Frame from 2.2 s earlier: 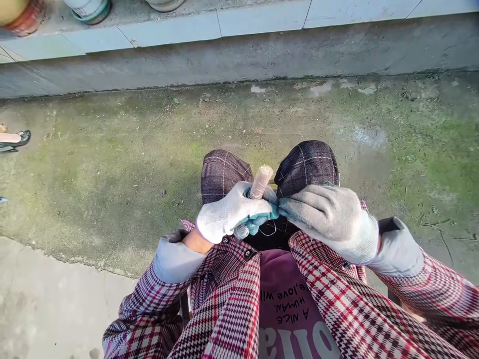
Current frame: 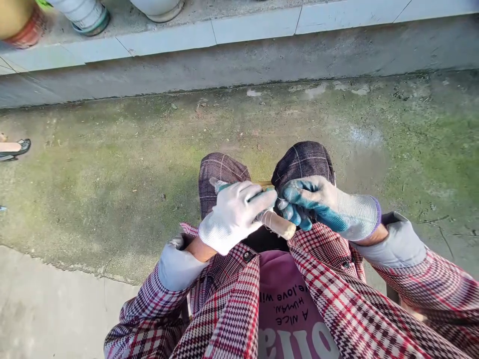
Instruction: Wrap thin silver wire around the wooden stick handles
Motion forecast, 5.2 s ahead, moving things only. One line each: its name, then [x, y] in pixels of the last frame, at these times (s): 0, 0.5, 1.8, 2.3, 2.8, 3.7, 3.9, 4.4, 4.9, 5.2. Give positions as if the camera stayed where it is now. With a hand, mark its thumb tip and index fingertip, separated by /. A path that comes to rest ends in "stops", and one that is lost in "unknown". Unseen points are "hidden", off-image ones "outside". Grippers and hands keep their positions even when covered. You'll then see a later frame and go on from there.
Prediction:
wooden stick handle: [254, 209] [244, 209] [249, 212] [256, 204] [253, 211] [250, 209] [250, 209] [250, 209] [254, 205] [254, 203]
thin silver wire: [278, 202] [283, 212] [281, 209] [277, 220] [274, 210] [278, 208] [279, 208] [273, 234] [282, 203] [279, 226]
left hand: [267, 207]/[274, 197] [262, 205]/[278, 205] [266, 208]/[279, 206] [273, 211]/[271, 213] [272, 213]/[268, 227] [264, 207]/[270, 200] [265, 208]/[269, 202] [273, 219]/[258, 226] [273, 212]/[271, 211] [277, 217]/[278, 217]
right hand: [291, 194]/[291, 212] [284, 202]/[281, 216] [286, 216]/[288, 223] [284, 207]/[284, 209] [282, 214]/[275, 209] [280, 204]/[285, 210] [285, 203]/[281, 204] [288, 214]/[279, 216] [282, 199]/[291, 210] [292, 188]/[301, 200]

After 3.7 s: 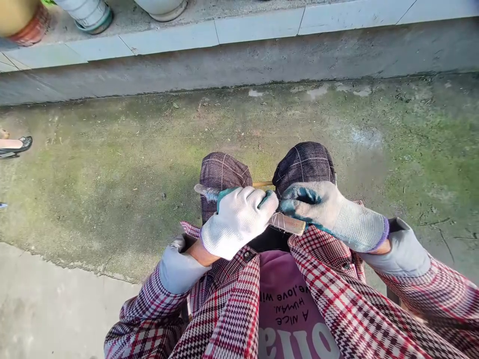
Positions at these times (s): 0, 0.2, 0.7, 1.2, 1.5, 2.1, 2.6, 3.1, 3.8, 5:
wooden stick handle: [251, 208] [251, 208] [251, 208] [255, 205] [255, 202] [253, 212] [254, 200] [253, 204] [240, 194] [263, 210]
thin silver wire: [279, 207] [279, 208] [274, 234] [283, 203] [280, 226] [279, 218] [278, 216] [283, 216] [277, 184] [277, 197]
left hand: [265, 206]/[270, 200] [266, 207]/[270, 201] [273, 218]/[259, 226] [274, 211]/[272, 210] [278, 217]/[279, 217] [269, 212]/[275, 203] [275, 213]/[274, 215] [275, 205]/[271, 208] [265, 194]/[263, 193] [272, 211]/[272, 211]
right hand: [281, 204]/[286, 210] [286, 203]/[282, 203] [288, 213]/[280, 216] [283, 199]/[291, 210] [293, 188]/[302, 200] [283, 204]/[283, 211] [287, 206]/[282, 203] [287, 201]/[282, 202] [298, 181]/[301, 185] [283, 207]/[276, 210]

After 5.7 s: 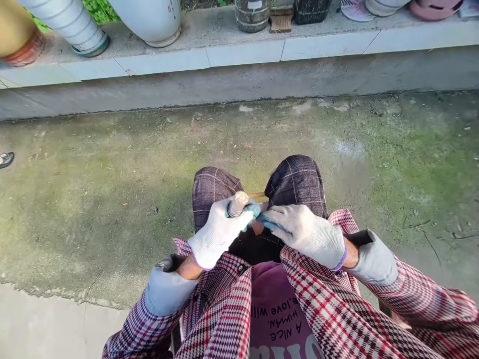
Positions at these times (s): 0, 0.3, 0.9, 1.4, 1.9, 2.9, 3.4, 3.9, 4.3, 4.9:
wooden stick handle: [235, 207] [235, 211] [243, 219] [248, 220] [242, 216] [255, 220] [244, 219] [251, 220] [261, 228] [262, 232]
thin silver wire: [261, 213] [259, 223] [272, 227] [275, 231] [266, 210] [272, 209] [278, 189] [281, 199] [288, 219] [290, 222]
left hand: [255, 209]/[255, 208] [258, 212]/[258, 213] [262, 222]/[261, 224] [274, 224]/[266, 228] [264, 220]/[260, 225] [269, 223]/[265, 230] [264, 227]/[267, 229] [269, 227]/[271, 230] [269, 239]/[277, 242] [268, 239]/[273, 243]
right hand: [266, 226]/[258, 222] [265, 233]/[261, 232] [271, 217]/[266, 214] [272, 220]/[269, 216] [280, 209]/[270, 210] [273, 210]/[273, 214] [304, 173]/[299, 172] [293, 178]/[291, 186] [289, 195]/[284, 199] [293, 202]/[284, 206]

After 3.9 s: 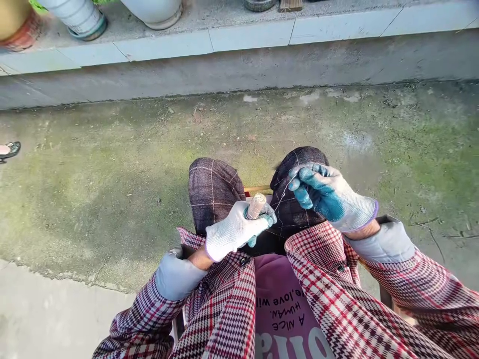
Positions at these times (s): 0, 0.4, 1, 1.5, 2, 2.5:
wooden stick handle: [253, 212] [263, 220] [263, 224] [245, 219] [247, 219] [249, 220]
thin silver wire: [284, 191] [291, 213] [293, 216] [287, 194] [288, 184] [284, 191]
left hand: [272, 220]/[273, 223] [271, 232]/[279, 236] [270, 232]/[275, 236] [260, 229]/[265, 230] [262, 229]/[267, 228] [265, 233]/[271, 235]
right hand: [298, 170]/[295, 178] [293, 188]/[288, 191] [296, 196]/[287, 199] [318, 180]/[311, 178] [276, 203]/[280, 208] [278, 197]/[280, 198]

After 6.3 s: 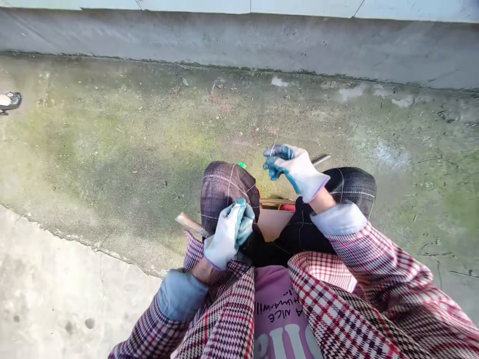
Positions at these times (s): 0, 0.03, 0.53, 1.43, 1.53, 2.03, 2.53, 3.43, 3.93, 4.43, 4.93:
thin silver wire: [243, 170] [246, 173] [287, 209] [298, 228] [299, 226] [300, 204] [296, 200] [293, 236] [320, 231] [301, 249] [303, 246]
left hand: [248, 203]/[249, 216] [250, 204]/[251, 217] [285, 208]/[274, 220] [289, 230]/[289, 227] [292, 234]/[293, 230] [293, 242]/[296, 234] [291, 239]/[293, 234] [289, 245]/[292, 238] [290, 254]/[289, 245] [295, 255]/[291, 253] [294, 253]/[294, 250]
right hand: [263, 158]/[265, 156] [265, 169]/[267, 165] [294, 220]/[284, 207] [295, 244]/[290, 244] [295, 246]/[292, 249] [288, 254]/[289, 261] [282, 259]/[275, 261] [292, 252]/[282, 245] [347, 209]/[342, 209] [313, 261]/[301, 252] [317, 247]/[308, 241]

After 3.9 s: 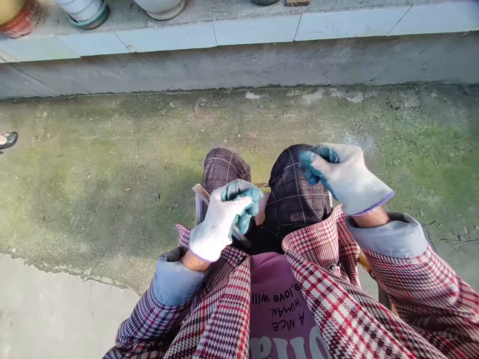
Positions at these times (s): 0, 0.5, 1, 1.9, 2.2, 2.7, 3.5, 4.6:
thin silver wire: [281, 182] [266, 195] [268, 194] [269, 199] [271, 199] [263, 209] [275, 205] [267, 206]
left hand: [256, 200]/[257, 197] [262, 202]/[260, 204] [262, 201]/[262, 200] [263, 206]/[266, 200] [265, 207]/[267, 201] [260, 204]/[258, 205] [266, 211]/[271, 209] [262, 205]/[260, 211]
right hand: [299, 162]/[298, 164] [272, 198]/[266, 198] [278, 191]/[272, 190] [277, 189]/[277, 204] [275, 195]/[273, 201] [275, 200]/[267, 200] [272, 205]/[282, 212] [270, 204]/[267, 202]

